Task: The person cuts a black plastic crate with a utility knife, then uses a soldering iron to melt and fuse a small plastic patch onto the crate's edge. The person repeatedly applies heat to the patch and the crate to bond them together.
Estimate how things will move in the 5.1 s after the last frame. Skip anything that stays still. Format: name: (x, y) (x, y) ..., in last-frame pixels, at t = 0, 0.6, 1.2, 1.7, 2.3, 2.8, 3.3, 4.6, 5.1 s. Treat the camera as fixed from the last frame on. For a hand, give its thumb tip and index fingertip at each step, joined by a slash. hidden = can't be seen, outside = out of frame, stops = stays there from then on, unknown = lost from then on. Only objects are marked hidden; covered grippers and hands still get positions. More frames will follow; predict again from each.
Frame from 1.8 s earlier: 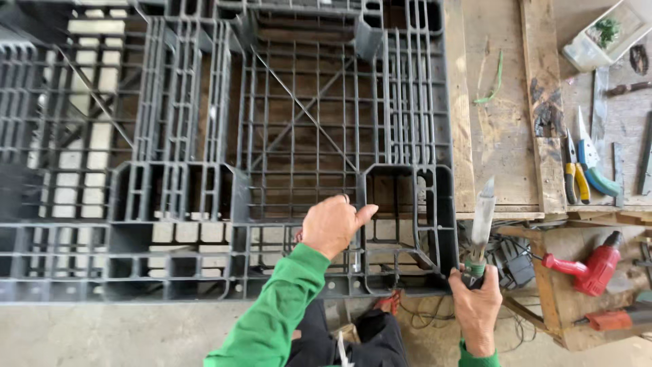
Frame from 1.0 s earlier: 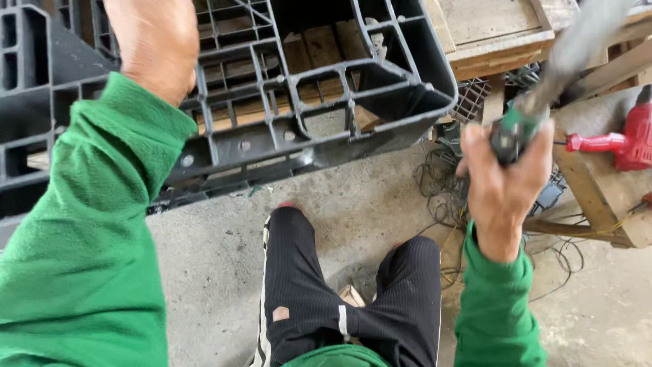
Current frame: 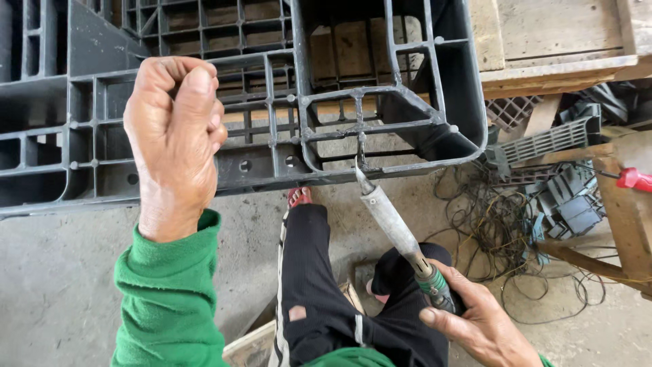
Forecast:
soldering iron with green handle: (413, 253) (417, 231) (417, 230) (417, 237) (422, 236) (423, 237) (424, 236) (449, 247) (445, 247)
small dark plastic patch: hidden (239, 67) (252, 60) (262, 71) (259, 81) (264, 83) (260, 84) (270, 98) (267, 99)
left hand: (201, 78)/(207, 82) (263, 78)/(241, 46) (239, 71)/(232, 26) (247, 74)/(247, 40) (244, 81)/(247, 55) (249, 88)/(239, 96) (247, 87)/(227, 100) (252, 103)/(259, 78) (251, 101)/(258, 82)
right hand: (422, 317)/(418, 262) (428, 294)/(419, 247) (428, 296)/(425, 250) (428, 302)/(420, 253) (433, 303)/(428, 252) (437, 306)/(428, 260) (437, 307)/(429, 262) (456, 324)/(450, 280) (452, 321)/(445, 282)

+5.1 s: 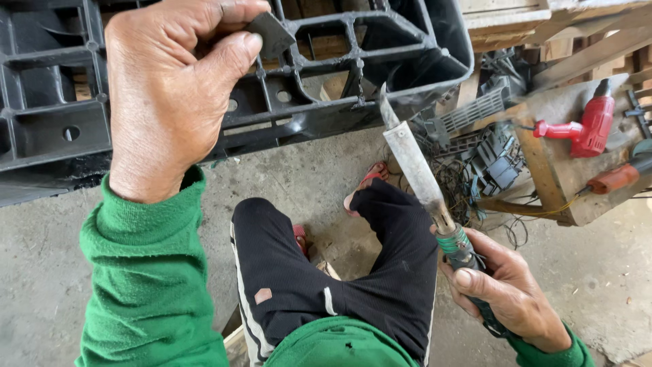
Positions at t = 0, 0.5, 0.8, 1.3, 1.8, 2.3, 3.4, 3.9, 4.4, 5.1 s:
soldering iron with green handle: (436, 207) (437, 207) (441, 206) (442, 238) (426, 251) (416, 248) (414, 245) (394, 236) (396, 278) (388, 278)
small dark plastic patch: (272, 35) (275, 30) (275, 32) (363, 50) (383, 76) (385, 73) (357, 51) (364, 111) (328, 215) (324, 250)
left hand: (252, 36)/(262, 11) (252, 41)/(266, 16) (252, 42)/(261, 23) (335, 47)/(336, 33) (373, 69)/(370, 59) (379, 75)/(377, 64) (351, 32)/(348, 33) (344, 123)/(336, 111) (306, 217)/(311, 223) (309, 245)/(313, 255)
right hand: (456, 273)/(436, 242) (457, 275)/(436, 239) (467, 277)/(446, 234) (426, 300)/(428, 249) (415, 313)/(417, 266) (408, 312)/(410, 265) (403, 307)/(407, 263) (386, 299)/(396, 252) (403, 319)/(416, 279) (401, 318)/(411, 279)

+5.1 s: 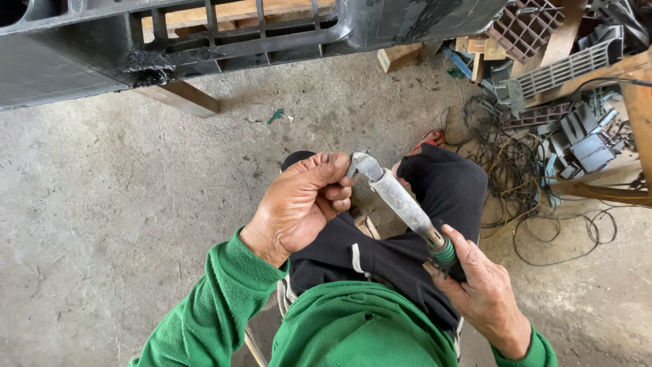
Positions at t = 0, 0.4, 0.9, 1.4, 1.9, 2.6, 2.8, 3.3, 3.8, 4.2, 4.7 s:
soldering iron with green handle: (421, 224) (432, 220) (423, 232) (420, 228) (421, 226) (422, 224) (427, 222) (417, 238) (426, 228) (436, 223) (425, 226)
right hand: (432, 269)/(447, 226) (437, 266)/(457, 222) (439, 279)/(450, 233) (436, 278)/(448, 231) (434, 276)/(449, 228) (440, 272)/(452, 224) (440, 271)/(452, 225) (435, 284)/(447, 233) (441, 274)/(455, 227) (447, 273)/(461, 226) (441, 275)/(453, 229)

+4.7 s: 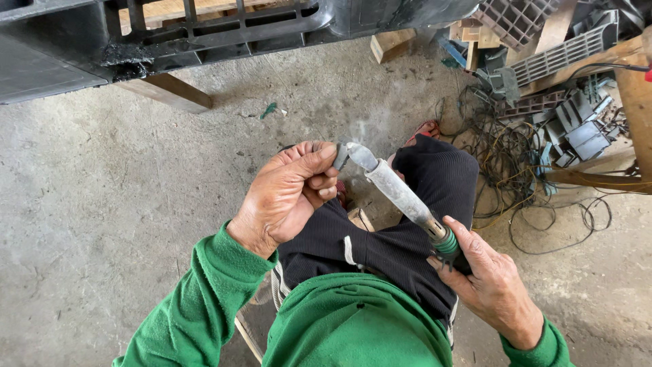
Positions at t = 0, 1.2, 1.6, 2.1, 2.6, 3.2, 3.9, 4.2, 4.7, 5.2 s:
soldering iron with green handle: (420, 215) (422, 211) (433, 175) (425, 167) (444, 138) (452, 101) (457, 104) (460, 104) (461, 94) (462, 93)
small dark plastic patch: (340, 156) (339, 161) (331, 118) outside outside outside outside outside outside outside
left hand: (321, 149)/(328, 159) (318, 155)/(322, 162) (308, 120)/(320, 109) outside outside outside outside outside outside outside
right hand: (436, 264)/(448, 217) (439, 261)/(452, 211) (425, 225)/(436, 194) (418, 209)/(425, 183) (467, 203)/(451, 164) (491, 151)/(455, 128) (496, 159)/(471, 128) (499, 156)/(472, 129) (505, 151)/(473, 125) (512, 141)/(471, 127)

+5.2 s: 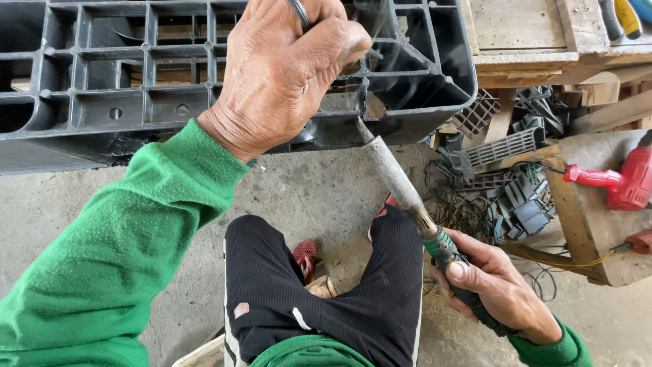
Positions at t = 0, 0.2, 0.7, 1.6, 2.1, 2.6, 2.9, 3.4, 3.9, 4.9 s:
soldering iron with green handle: (417, 209) (418, 210) (410, 262) (390, 263) stops
small dark plastic patch: (373, 53) (381, 54) (388, 94) (393, 112) (382, 112) (385, 115) (385, 114) (385, 112) (386, 111) (390, 111)
left hand: (353, 56)/(347, 53) (354, 59)/(351, 49) (378, 85)/(367, 78) (391, 114)/(383, 95) (366, 87)/(365, 83) (381, 100)/(381, 89) (380, 89)/(387, 84) (385, 114)/(378, 102) (372, 111)/(363, 101) (384, 109)/(374, 101)
right hand: (455, 265)/(425, 236) (455, 268)/(424, 238) (408, 315)/(410, 276) (384, 303)/(391, 276) stops

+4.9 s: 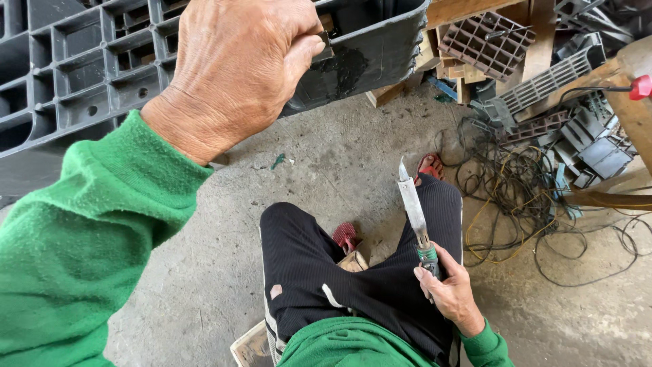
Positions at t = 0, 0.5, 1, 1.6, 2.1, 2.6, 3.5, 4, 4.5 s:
soldering iron with green handle: (420, 228) (422, 231) (433, 238) (437, 233) (439, 235) (432, 236) (402, 200) (387, 184) (386, 180)
small dark plastic patch: (323, 48) (327, 49) (308, 14) outside outside (318, 31) (307, 42) (289, 59) (287, 59)
left hand: (315, 48)/(304, 43) (317, 57)/(308, 51) (294, 15)/(298, 1) (277, 6)/outside outside (306, 32)/(297, 28) (297, 41)/(287, 30) (283, 66)/(269, 55) (283, 69)/(271, 56)
right hand: (418, 270)/(423, 243) (420, 273)/(425, 246) (433, 292)/(433, 251) (431, 287)/(433, 245) (431, 287)/(433, 246) (428, 290)/(428, 247) (422, 272)/(409, 224) (400, 253)/(398, 210) (400, 250)/(399, 207)

